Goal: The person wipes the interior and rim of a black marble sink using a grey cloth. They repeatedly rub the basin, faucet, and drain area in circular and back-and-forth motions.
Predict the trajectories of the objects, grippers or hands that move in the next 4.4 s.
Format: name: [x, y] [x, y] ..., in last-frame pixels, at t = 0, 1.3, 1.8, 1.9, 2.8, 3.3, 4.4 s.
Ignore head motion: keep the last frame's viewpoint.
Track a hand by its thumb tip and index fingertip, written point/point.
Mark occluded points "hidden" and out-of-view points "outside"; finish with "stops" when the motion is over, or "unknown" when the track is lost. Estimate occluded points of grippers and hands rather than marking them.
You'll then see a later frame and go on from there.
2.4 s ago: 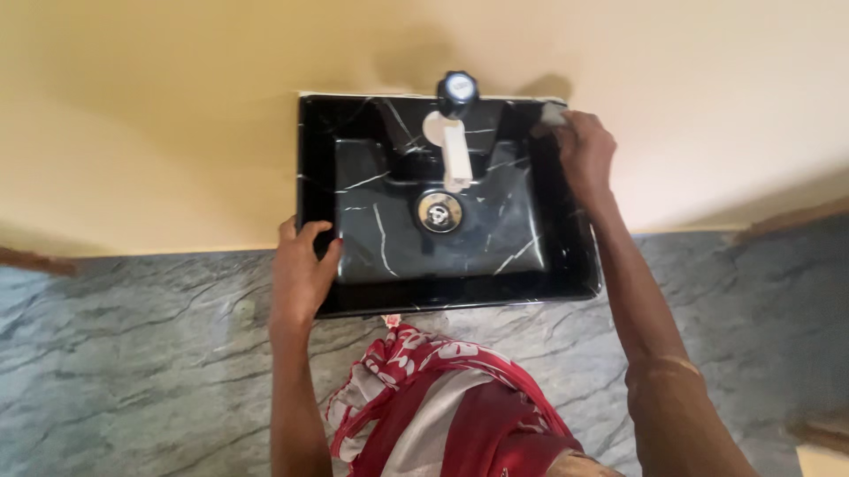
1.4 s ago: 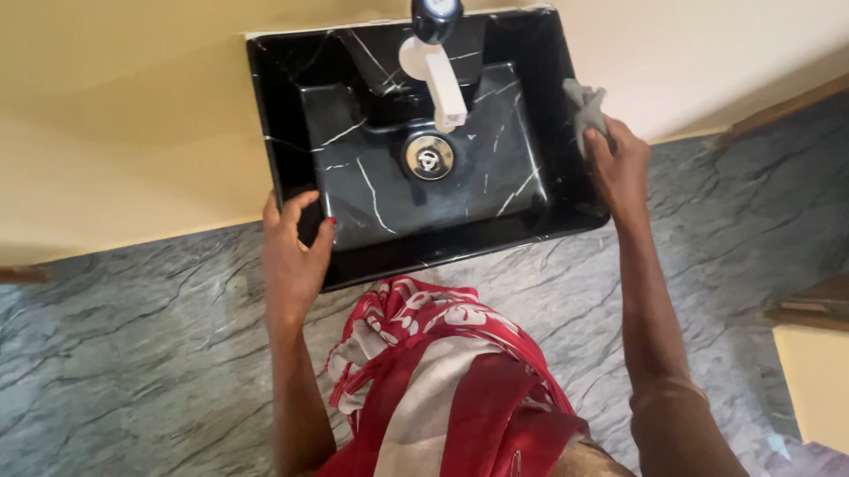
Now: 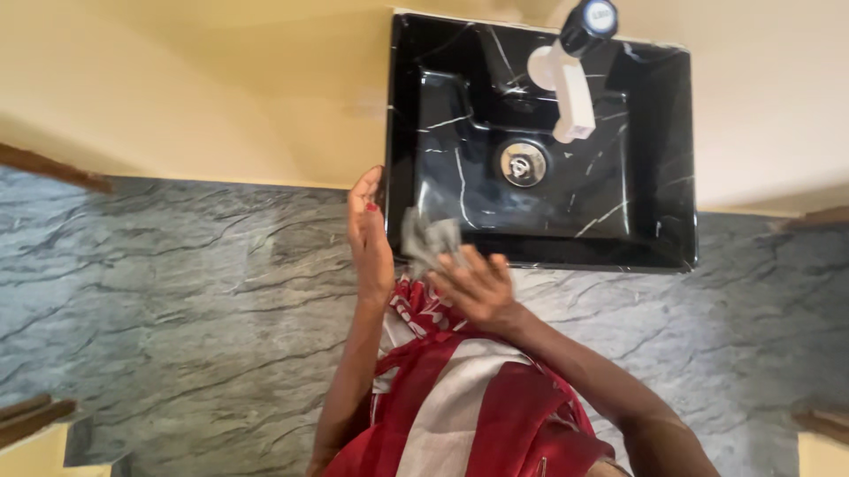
grey cloth: [430, 242] [393, 151] [407, 79] [391, 100] [383, 114] [386, 174] [472, 240]
left hand: [373, 203]/[378, 170] [388, 94]/[352, 48] [416, 81]/[384, 23] [400, 93]/[373, 74] [397, 80]/[370, 50] [398, 129]/[368, 139] [489, 244]/[467, 234]
right hand: [446, 283]/[432, 273] [509, 238]/[517, 224] [517, 236]/[525, 224] [520, 240]/[523, 229] [501, 251]/[518, 229] [504, 246]/[514, 228] [635, 230]/[637, 223]

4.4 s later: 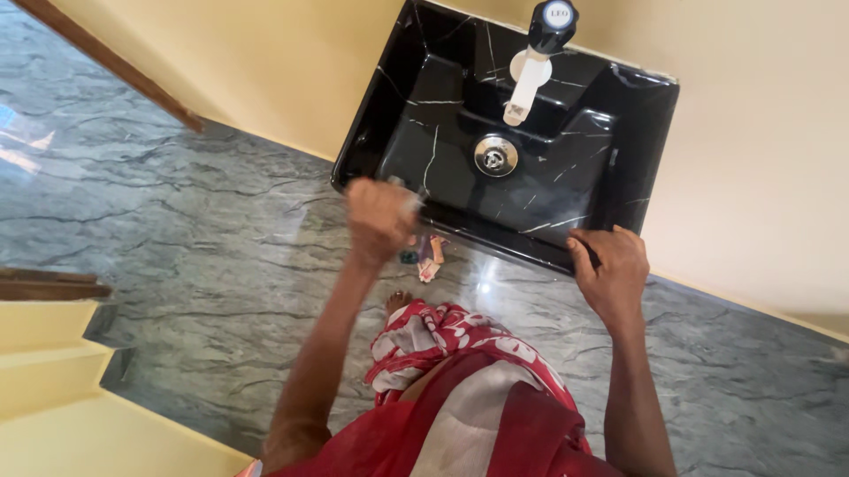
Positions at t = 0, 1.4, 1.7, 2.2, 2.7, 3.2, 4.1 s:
grey cloth: [405, 199] [389, 74] [408, 58] [366, 161] outside [453, 84] [449, 189]
left hand: [416, 205]/[405, 194] [395, 81]/[385, 46] [414, 46]/[406, 30] [366, 146]/[354, 152] [404, 14]/outside [443, 121]/[441, 118] [386, 109]/[367, 49]
right hand: [570, 238]/[575, 234] [580, 235]/[584, 228] [583, 232]/[588, 224] [575, 226]/[576, 227] [585, 224]/[585, 221] [596, 230]/[598, 224] [457, 210]/[446, 187]

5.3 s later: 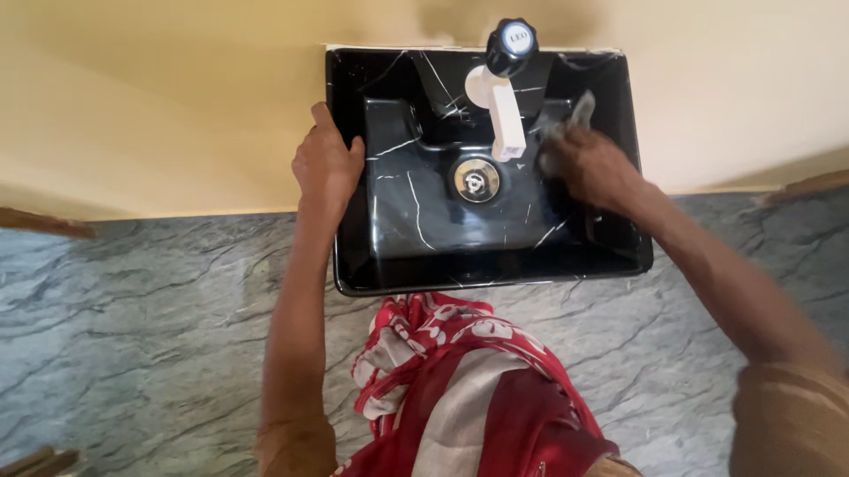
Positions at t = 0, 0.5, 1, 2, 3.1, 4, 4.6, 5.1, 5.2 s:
grey cloth: [564, 129] [384, 198] [476, 232] [414, 223] [632, 260] [623, 91] [649, 218] [493, 285] [433, 296]
left hand: [358, 142]/[323, 118] [354, 145]/[321, 118] [352, 137]/[320, 111] [351, 128]/[330, 111] [343, 134]/[333, 114] [342, 140]/[324, 117] stops
right hand: [563, 170]/[545, 135] [410, 232]/[374, 212] [494, 245]/[465, 218] [445, 233]/[408, 217] [607, 288]/[605, 275] [611, 96]/[628, 76] [634, 224]/[655, 198] [489, 293]/[492, 265] [432, 313]/[430, 270]

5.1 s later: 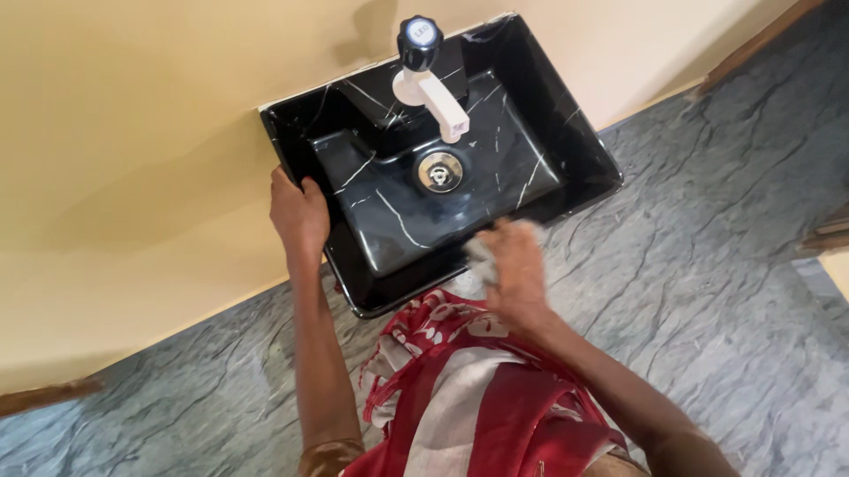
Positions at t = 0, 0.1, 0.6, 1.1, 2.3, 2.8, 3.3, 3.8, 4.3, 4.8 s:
grey cloth: [486, 258] [435, 286] [534, 240] [451, 280] [532, 40] [592, 127] [520, 67] [501, 116] [346, 191] [479, 219]
right hand: [485, 266]/[477, 240] [440, 303]/[422, 263] [524, 251]/[532, 230] [444, 324]/[433, 282] [518, 51]/[523, 54] [585, 144]/[576, 125] [497, 120]/[481, 74] [525, 144]/[503, 136] [377, 215]/[346, 214] [497, 224]/[478, 218]

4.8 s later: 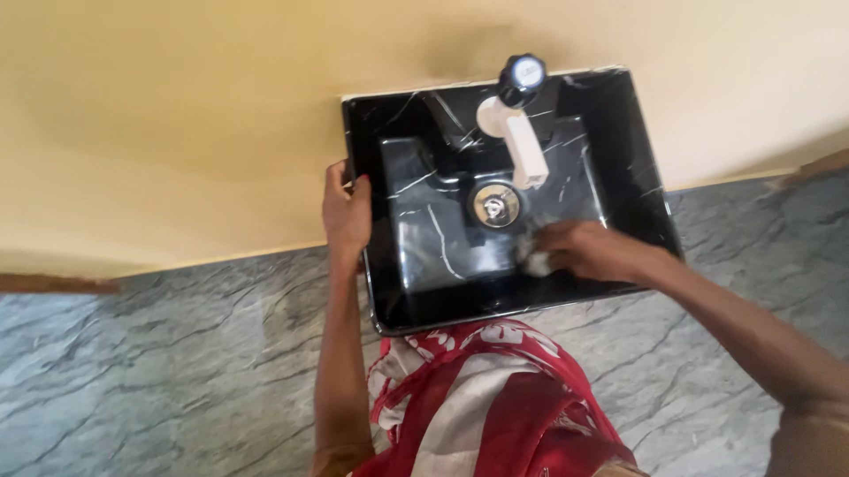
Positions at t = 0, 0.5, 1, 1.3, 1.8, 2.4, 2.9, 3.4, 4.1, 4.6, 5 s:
grey cloth: [533, 254] [399, 204] [489, 260] [553, 170] [385, 164] [376, 184] [354, 237] [379, 293] [574, 290] [483, 286] [676, 254]
left hand: [364, 178]/[352, 165] [360, 175]/[351, 163] [360, 168]/[347, 154] [360, 170]/[347, 156] [362, 168]/[348, 157] [333, 169]/[351, 159] [327, 204]/[350, 191] [329, 231]/[353, 218] [396, 283]/[401, 273] stops
right hand: [551, 265]/[532, 253] [425, 228]/[404, 218] [512, 263]/[483, 259] [563, 188]/[556, 169] [407, 184]/[380, 164] [382, 189]/[374, 167] [379, 253]/[349, 231] [406, 325]/[366, 303] [564, 310]/[553, 307] [494, 314]/[484, 312] [674, 275]/[676, 247]

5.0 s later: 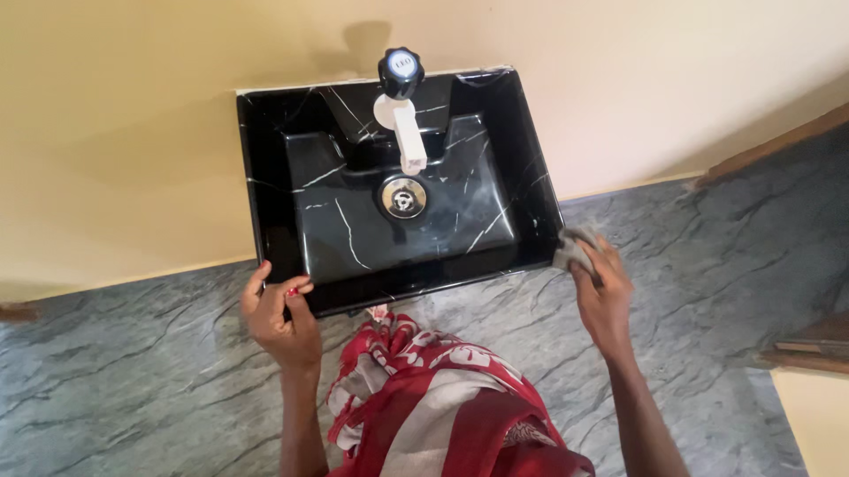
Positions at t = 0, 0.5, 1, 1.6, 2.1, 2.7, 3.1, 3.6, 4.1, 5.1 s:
grey cloth: [573, 248] [510, 109] [552, 159] [387, 286] [472, 273] [279, 282] [273, 301] [293, 263] [266, 131] [277, 280]
left hand: [292, 286]/[305, 279] [289, 299]/[298, 282] [292, 290]/[299, 279] [288, 299]/[299, 286] [279, 320]/[288, 291] [258, 363]/[255, 300] [258, 326]/[260, 314] [307, 279]/[256, 247] [270, 130]/[239, 124] [272, 294]/[250, 259]
right hand: [573, 267]/[572, 240] [508, 108]/[513, 85] [553, 161]/[551, 149] [380, 321]/[352, 291] [471, 296]/[460, 269] [286, 326]/[250, 272] [315, 317]/[295, 299] [372, 291]/[358, 256] [399, 263]/[400, 242] [393, 265]/[393, 256]

